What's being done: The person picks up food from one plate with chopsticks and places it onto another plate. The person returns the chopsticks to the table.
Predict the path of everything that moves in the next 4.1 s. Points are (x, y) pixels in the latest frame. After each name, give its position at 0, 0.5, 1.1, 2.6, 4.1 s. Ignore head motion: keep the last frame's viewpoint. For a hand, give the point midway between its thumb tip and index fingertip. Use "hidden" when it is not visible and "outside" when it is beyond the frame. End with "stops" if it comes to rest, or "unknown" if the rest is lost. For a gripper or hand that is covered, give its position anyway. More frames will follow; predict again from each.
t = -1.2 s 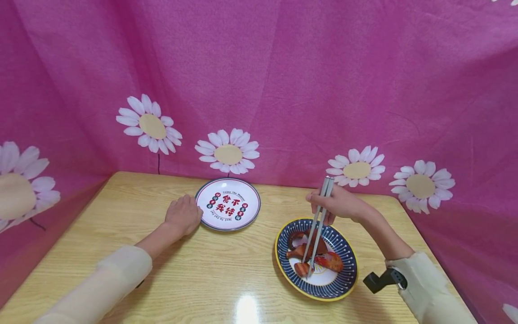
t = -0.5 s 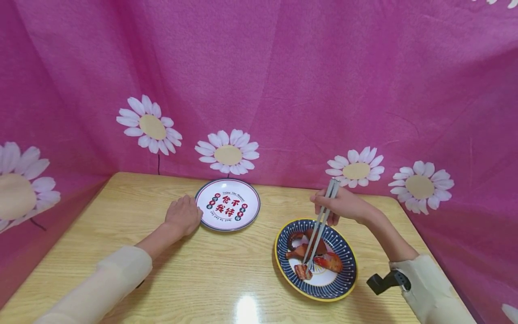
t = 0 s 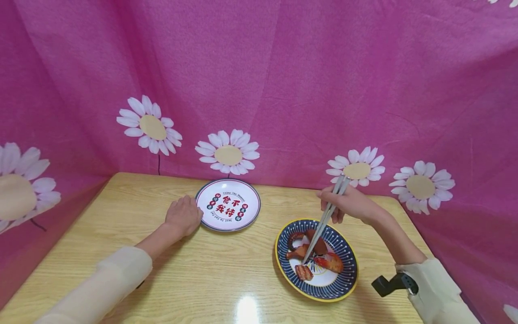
pair of pale gray chopsticks: (325, 220) (338, 199) (356, 198) (361, 220) (354, 237)
right hand: (322, 202) (335, 186) (356, 187) (354, 218) (355, 244)

